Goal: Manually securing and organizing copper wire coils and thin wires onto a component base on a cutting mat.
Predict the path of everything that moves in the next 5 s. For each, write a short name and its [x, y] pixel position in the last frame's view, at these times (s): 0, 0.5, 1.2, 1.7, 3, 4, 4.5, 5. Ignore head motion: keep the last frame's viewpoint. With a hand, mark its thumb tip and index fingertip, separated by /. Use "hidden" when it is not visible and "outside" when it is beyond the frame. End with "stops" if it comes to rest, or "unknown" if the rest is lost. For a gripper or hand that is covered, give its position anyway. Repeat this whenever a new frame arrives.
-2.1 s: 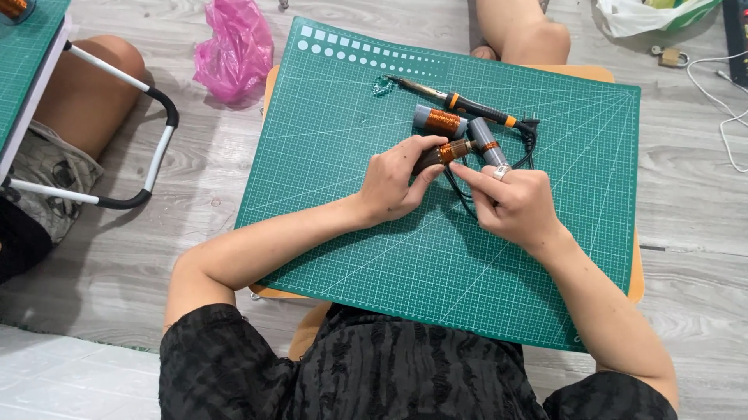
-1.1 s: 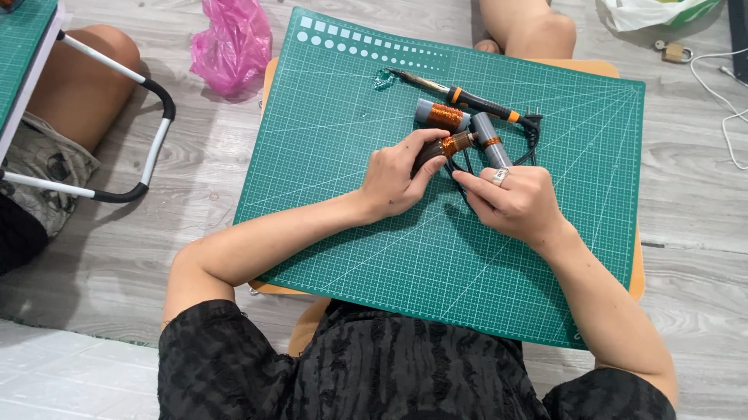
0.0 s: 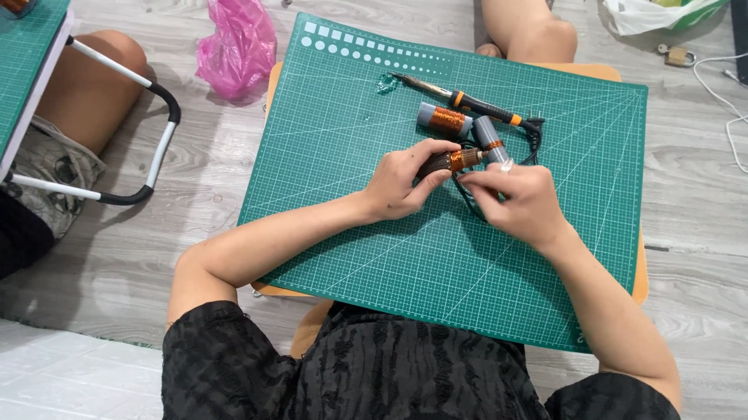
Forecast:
brown cylindrical core with copper winding: [453, 161] [464, 193] [454, 160] [457, 176] [459, 194] [457, 167] [455, 156] [457, 178]
left hand: [446, 171]/[455, 147] [456, 202]/[470, 180] [452, 175]/[453, 147] [453, 188]/[463, 164] [452, 202]/[471, 180] [452, 179]/[460, 152] [451, 169]/[456, 144] [452, 186]/[462, 165]
right hand: [473, 180]/[463, 183] [479, 165]/[479, 167] [474, 168]/[468, 170] [487, 161]/[473, 163] [479, 172]/[474, 172] [466, 176]/[470, 183] [471, 172]/[472, 178] [478, 176]/[468, 174]

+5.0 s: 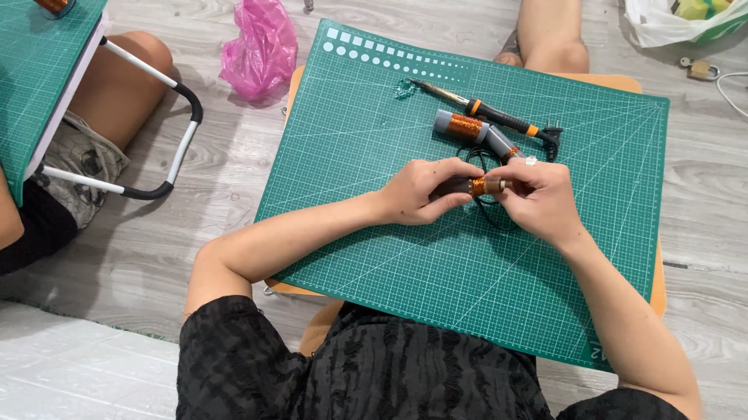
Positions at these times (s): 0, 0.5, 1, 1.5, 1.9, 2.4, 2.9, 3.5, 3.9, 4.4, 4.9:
brown cylindrical core with copper winding: [475, 186] [481, 208] [475, 172] [470, 168] [478, 208] [477, 180] [475, 170] [475, 170] [472, 170] stops
left hand: [469, 193]/[480, 173] [472, 215]/[488, 196] [467, 183]/[475, 157] [463, 176]/[473, 156] [467, 213]/[484, 198] [470, 190]/[477, 163] [468, 178]/[473, 159] [469, 177]/[472, 160] [468, 172]/[478, 161] [468, 177]/[473, 166] [465, 167]/[476, 176]
right hand: [495, 183]/[485, 182] [498, 170]/[501, 175] [486, 180]/[484, 184] [501, 176]/[484, 185] [501, 175]/[497, 174] [487, 182]/[486, 183] [489, 184]/[487, 186] [486, 187]/[484, 190] [483, 184]/[478, 185] [484, 186]/[481, 184] [487, 184]/[484, 180]

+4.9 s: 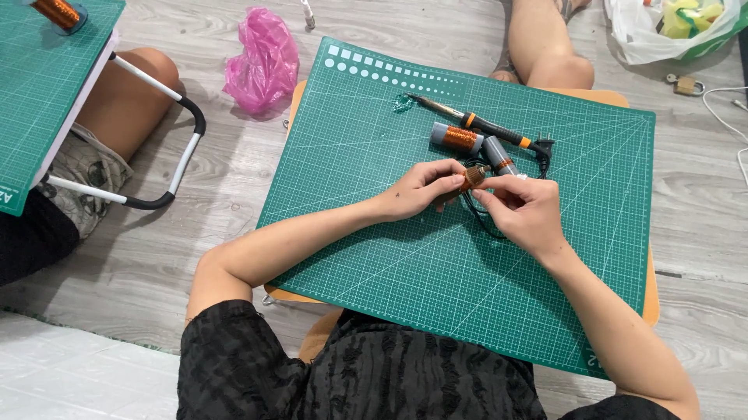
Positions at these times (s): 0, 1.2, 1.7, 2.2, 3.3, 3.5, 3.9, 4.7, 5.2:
brown cylindrical core with copper winding: [464, 181] [454, 169] [455, 169] [457, 172] [455, 165] [455, 164] [459, 165] [451, 167] [472, 215]
left hand: [461, 177]/[472, 185] [459, 176]/[460, 181] [458, 176]/[460, 181] [459, 179]/[461, 182] [458, 172]/[463, 170] [458, 168]/[464, 166] [461, 172]/[465, 166] [457, 174]/[459, 166] [473, 221]/[480, 204]

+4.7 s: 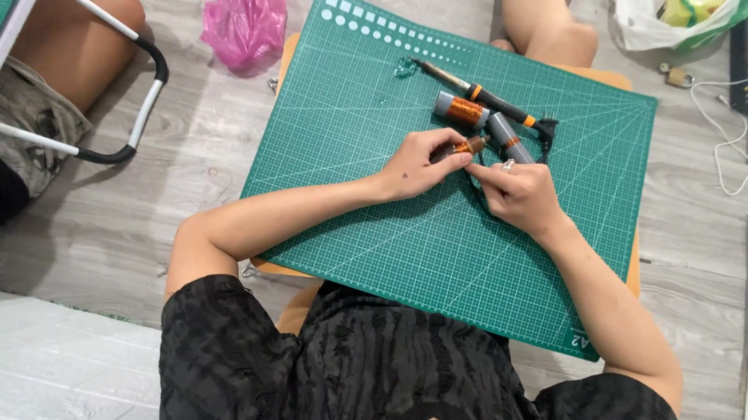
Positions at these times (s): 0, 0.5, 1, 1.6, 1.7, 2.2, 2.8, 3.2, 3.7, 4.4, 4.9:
brown cylindrical core with copper winding: [460, 148] [478, 199] [477, 195] [478, 195] [475, 188] [471, 155] [477, 164] [480, 206] [477, 196] [470, 163] [467, 168]
gray tube with narrow copper band: [510, 142] [522, 150] [518, 155] [519, 155] [518, 153] [514, 154] [515, 153] [515, 145] [510, 152] [512, 136] [505, 149]
left hand: [467, 156]/[469, 148] [478, 206]/[488, 188] [477, 203]/[483, 179] [477, 209]/[474, 178] [477, 202]/[476, 174] [471, 160]/[475, 154] [472, 161]/[480, 156] [479, 220]/[487, 198] [479, 215]/[480, 184] [475, 176]/[474, 157] [470, 173]/[469, 161]
right hand: [492, 167]/[475, 168] [499, 178]/[488, 174] [495, 173]/[496, 177] [492, 178]/[496, 179] [491, 180]/[493, 183] [499, 176]/[485, 171] [497, 175]/[488, 174] [495, 187]/[498, 183] [489, 186]/[501, 190] [497, 175]/[489, 164] [493, 184]/[485, 180]

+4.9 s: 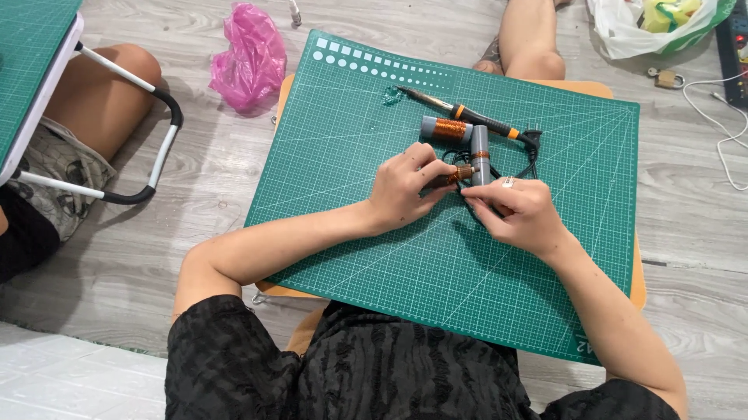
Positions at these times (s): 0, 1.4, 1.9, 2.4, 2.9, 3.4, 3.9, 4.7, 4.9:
brown cylindrical core with copper winding: [450, 177] [449, 158] [457, 182] [458, 183] [453, 190] [454, 184] stops
left hand: [453, 181]/[450, 170] [458, 172]/[449, 149] [454, 179]/[462, 170] [454, 180]/[457, 173] [461, 207]/[456, 183] [458, 196]/[461, 177] [454, 189]/[460, 184] [460, 198]/[458, 182] [460, 197]/[460, 179]
right hand: [475, 190]/[466, 187] [482, 176]/[462, 169] [479, 187]/[467, 162] [477, 187]/[465, 169] [481, 193]/[466, 180] [472, 189]/[467, 175] stops

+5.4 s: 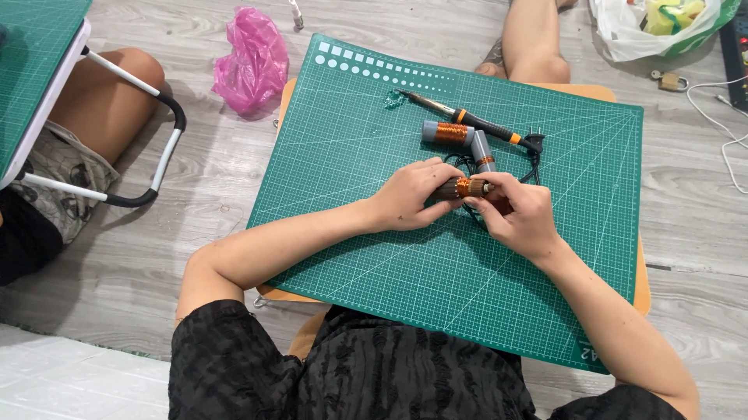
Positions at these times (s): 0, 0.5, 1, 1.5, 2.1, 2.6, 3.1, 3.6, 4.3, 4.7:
brown cylindrical core with copper winding: [462, 188] [458, 189] [461, 183] [459, 190] [466, 207] [465, 186] [462, 185] [469, 199] [460, 181] [453, 161]
left hand: [457, 203]/[459, 180] [458, 199]/[458, 182] [462, 201]/[462, 172] [458, 206]/[468, 175] [461, 219]/[474, 193] [459, 197]/[463, 172] [461, 200]/[471, 171] [464, 209]/[476, 183] [452, 193]/[462, 165] [454, 177]/[458, 144]
right hand: [470, 194]/[473, 177] [468, 196]/[471, 178] [471, 192]/[471, 169] [473, 198]/[464, 172] [475, 182]/[483, 183] [470, 188]/[477, 193] [487, 189]/[477, 191] [485, 176]/[489, 179] [476, 187]/[477, 186] [473, 188]/[467, 186]

